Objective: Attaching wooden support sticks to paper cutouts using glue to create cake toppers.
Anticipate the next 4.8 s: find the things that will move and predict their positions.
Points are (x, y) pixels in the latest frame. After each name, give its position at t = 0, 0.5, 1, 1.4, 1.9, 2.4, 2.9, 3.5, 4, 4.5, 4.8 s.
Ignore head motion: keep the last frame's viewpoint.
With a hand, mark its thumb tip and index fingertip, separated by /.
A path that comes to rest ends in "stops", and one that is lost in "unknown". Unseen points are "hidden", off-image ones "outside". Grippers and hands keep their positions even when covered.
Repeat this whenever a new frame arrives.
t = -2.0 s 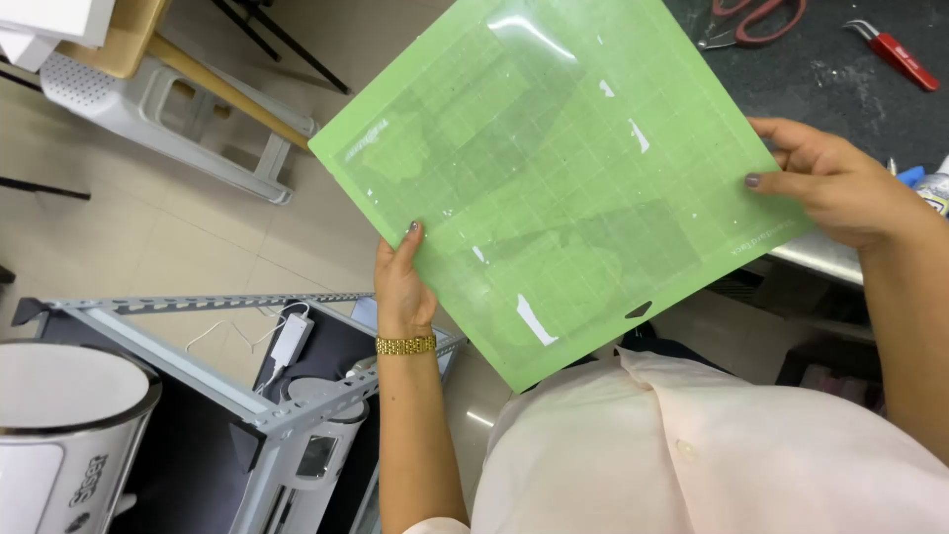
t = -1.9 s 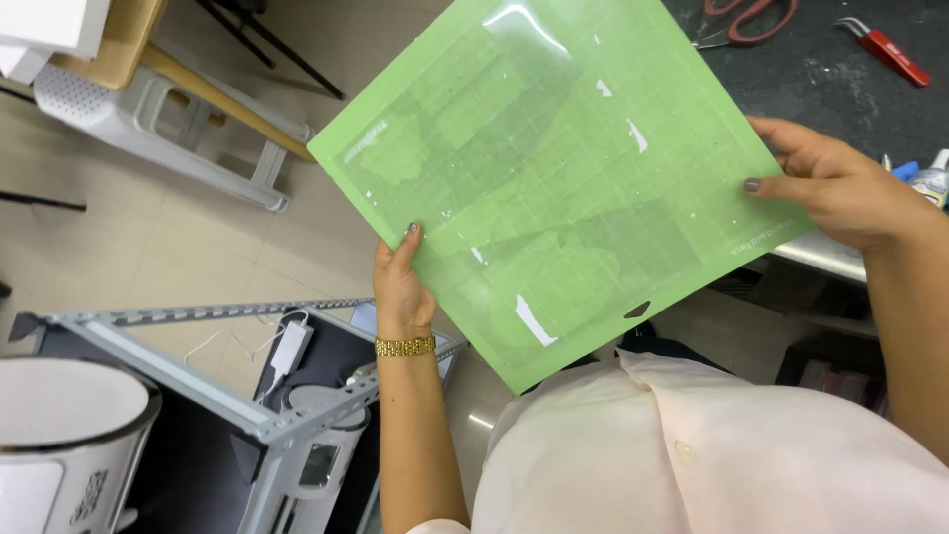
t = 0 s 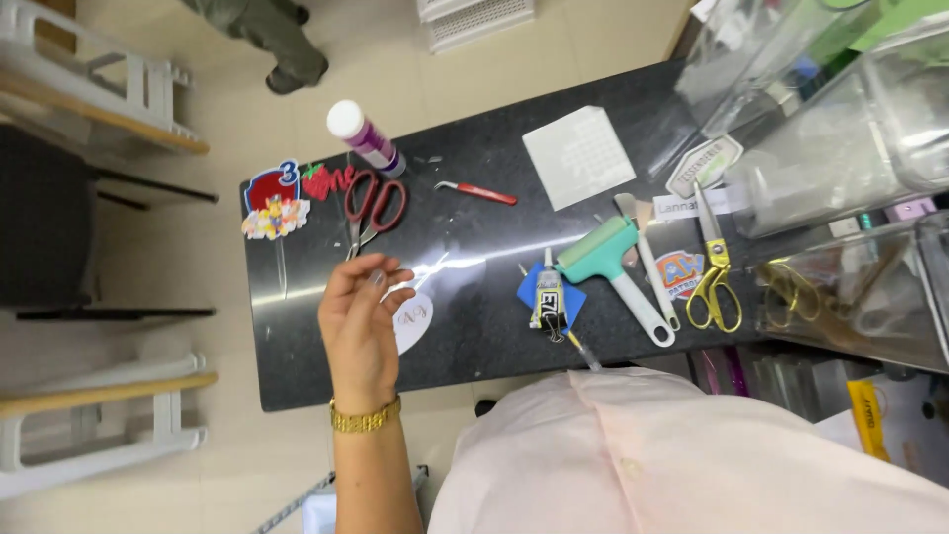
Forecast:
white Happy Birthday paper cutout: (406, 320) (406, 320) (388, 323) (365, 329) (379, 329) (324, 342) (304, 344) stops
clear plastic cutout: hidden hidden hidden (420, 290) (434, 288) (422, 300) (429, 292) (433, 297) (440, 303) (446, 303) (456, 320)
clear plastic cutout: hidden hidden hidden hidden hidden (427, 292) (433, 286) (435, 290) (439, 297) (435, 286) (445, 247)
left hand: (379, 278)/(378, 258) (373, 300)/(367, 292) (372, 321)/(360, 312) (365, 351)/(350, 319) (379, 364)/(361, 297) (313, 372)/(326, 312) (418, 331)/(406, 285) (415, 324)/(411, 280) (413, 327)/(415, 283) (398, 292)/(401, 259) (409, 258)/(410, 220)

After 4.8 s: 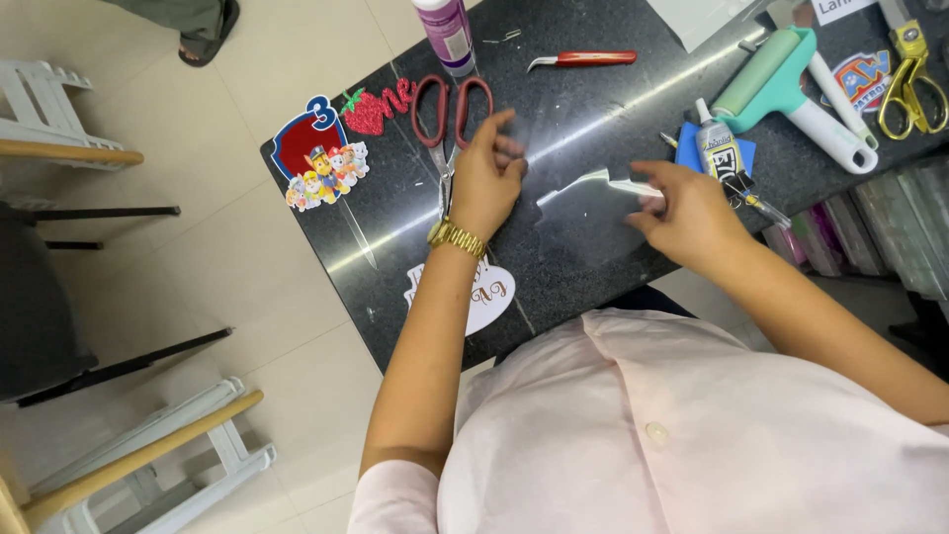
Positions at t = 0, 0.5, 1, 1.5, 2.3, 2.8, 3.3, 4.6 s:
clear plastic cutout: (596, 220) (634, 185) (632, 192) (624, 175) (603, 214) (607, 181) (564, 217) (588, 222)
left hand: (519, 166)/(511, 115) (597, 184)/(627, 129) (576, 164)/(614, 123) (594, 182)/(601, 147) (570, 179)/(577, 133) (544, 200)/(581, 179) (533, 202)/(548, 177) (510, 339)/(460, 278)
right hand: (635, 219)/(633, 173) (694, 180)/(681, 138) (665, 154)/(668, 103) (653, 157)/(658, 92) (585, 269)/(568, 217) (576, 292)/(544, 216) (585, 255)/(558, 240) (709, 174)/(735, 118)

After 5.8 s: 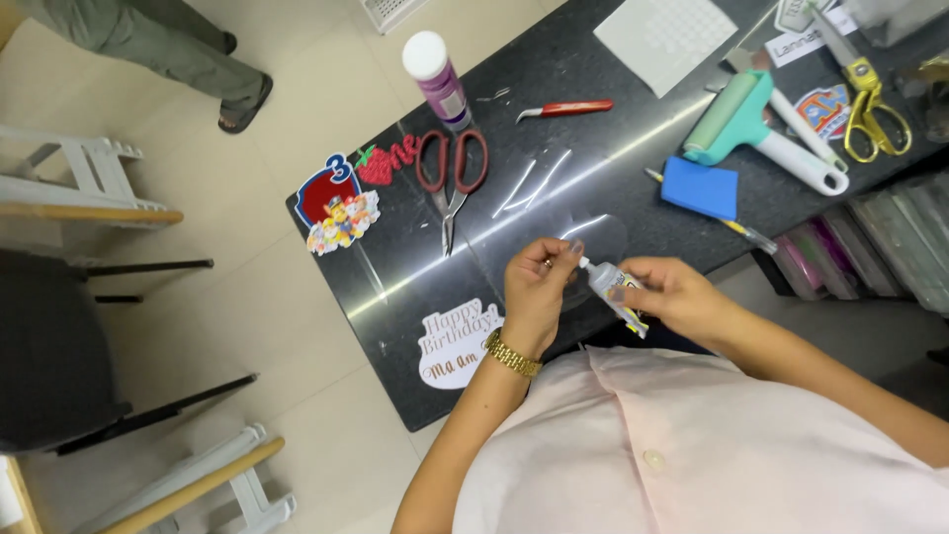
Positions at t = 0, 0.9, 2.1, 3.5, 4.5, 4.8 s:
white Happy Birthday paper cutout: (463, 344) (463, 344) (426, 292) (397, 268) (401, 262) (404, 261)
E7000 glue tube with binder clip: (617, 291) (723, 195) (510, 269) (493, 256) (487, 279) (487, 289)
small white glue cap: (580, 261) (624, 180) stops
left hand: (581, 243)/(579, 246) (596, 244)/(555, 200) (381, 304)/(411, 244) (339, 293)/(398, 211) stops
right hand: (616, 291)/(613, 294) (710, 206)/(717, 209) (510, 278)/(498, 263) (524, 237)/(505, 243) (527, 257)/(500, 266) (526, 269)/(494, 274)

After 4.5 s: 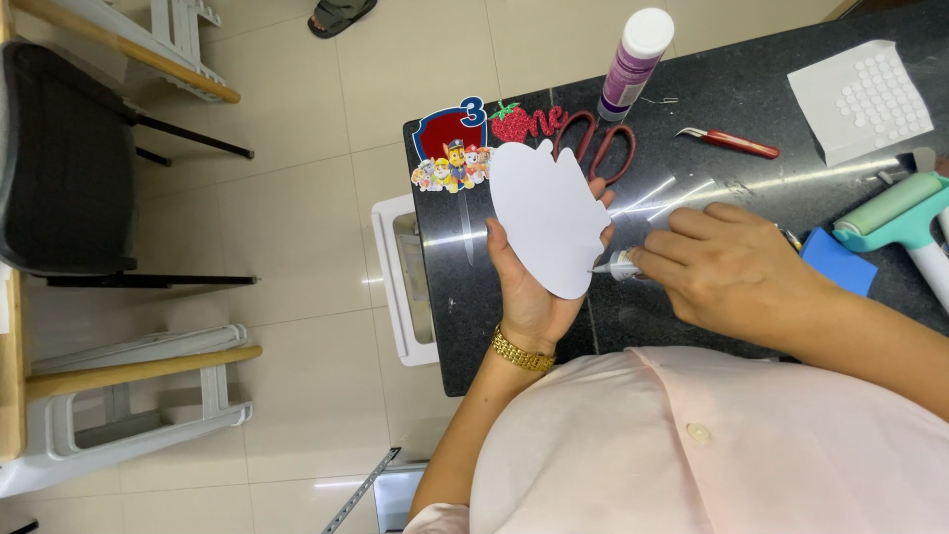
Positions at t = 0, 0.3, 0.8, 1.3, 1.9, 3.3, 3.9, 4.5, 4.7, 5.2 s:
white Happy Birthday paper cutout: (547, 217) (547, 217) (552, 216) (555, 217) (550, 216) (566, 224) stops
E7000 glue tube with binder clip: (626, 266) (623, 276) (605, 281) (579, 258) (589, 272) (558, 166) (582, 148) (609, 144) (605, 161) (619, 159)
left hand: (491, 218)/(562, 166) (480, 219)/(561, 166) (487, 216)/(570, 169) (492, 216)/(581, 171) (486, 220)/(573, 172) (508, 220)/(565, 179) (508, 219)/(582, 175) stops
right hand: (674, 259)/(643, 257) (668, 270)/(633, 263) (645, 279)/(615, 270) (620, 252)/(588, 246) (630, 265)/(611, 267) (606, 138)/(590, 159) (629, 121)/(622, 141) (646, 122)/(646, 143) (655, 137)/(649, 161) (658, 137)/(660, 161)

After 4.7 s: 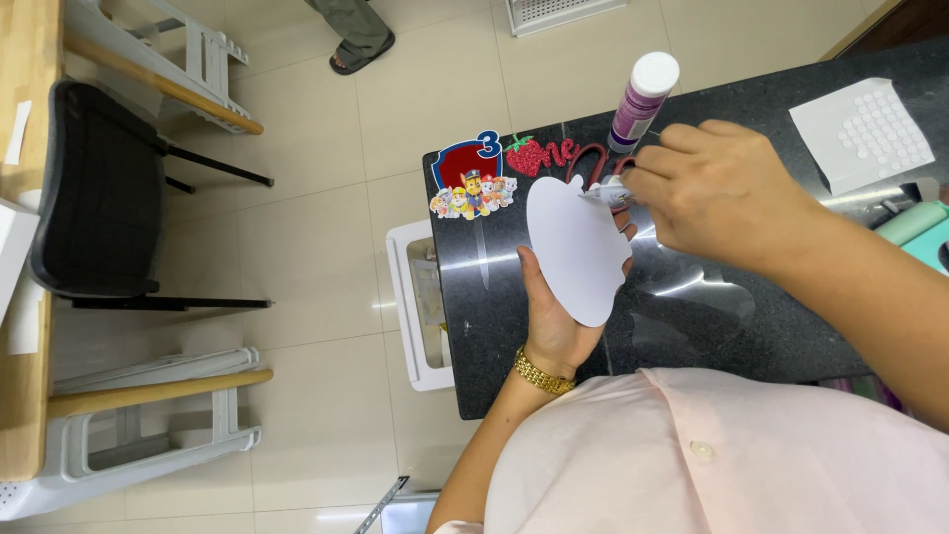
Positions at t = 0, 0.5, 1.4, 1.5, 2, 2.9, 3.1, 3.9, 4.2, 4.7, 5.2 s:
E7000 glue tube with binder clip: (615, 191) (629, 190) (646, 234) (648, 235) (653, 248) (627, 223) (620, 244) (596, 259) (575, 216) (609, 221) (625, 250)
left hand: (520, 248)/(593, 203) (520, 249)/(593, 202) (512, 247)/(584, 197) (513, 246)/(585, 197) (511, 244)/(584, 197) (510, 245)/(569, 200) (507, 246)/(578, 196) (509, 243)/(579, 199) (515, 246)/(576, 208) (509, 239)/(576, 197) (508, 249)/(581, 201)
right hand: (663, 170)/(657, 192) (665, 169)/(668, 192) (697, 220)/(692, 240) (700, 219)/(695, 241) (694, 242)/(691, 257) (675, 211)/(672, 229) (666, 231)/(658, 248) (634, 251)/(632, 258) (616, 207)/(614, 216) (652, 207)/(646, 217) (666, 242)/(652, 251)

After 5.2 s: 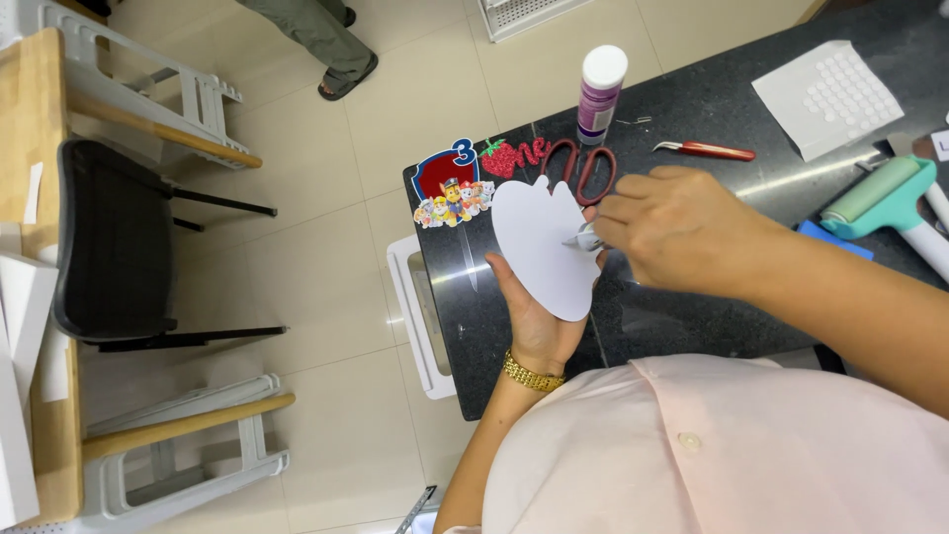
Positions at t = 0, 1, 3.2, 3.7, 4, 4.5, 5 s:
white Happy Birthday paper cutout: (546, 246) (558, 279) hidden hidden hidden (680, 327) (673, 316)
clear plastic cutout: (670, 304) (670, 304) (691, 314) (675, 305) (673, 312) (666, 306) (667, 305)
E7000 glue tube with binder clip: (592, 237) (760, 204) (744, 192) stops
left hand: (482, 249)/(547, 196) (560, 295)/(547, 234) (665, 355)/(648, 279) (643, 327)/(599, 273) (621, 323)/(618, 291) (608, 316)/(615, 285) (604, 313)/(614, 286)
right hand: (630, 225)/(620, 235) (767, 206)/(759, 181) unknown

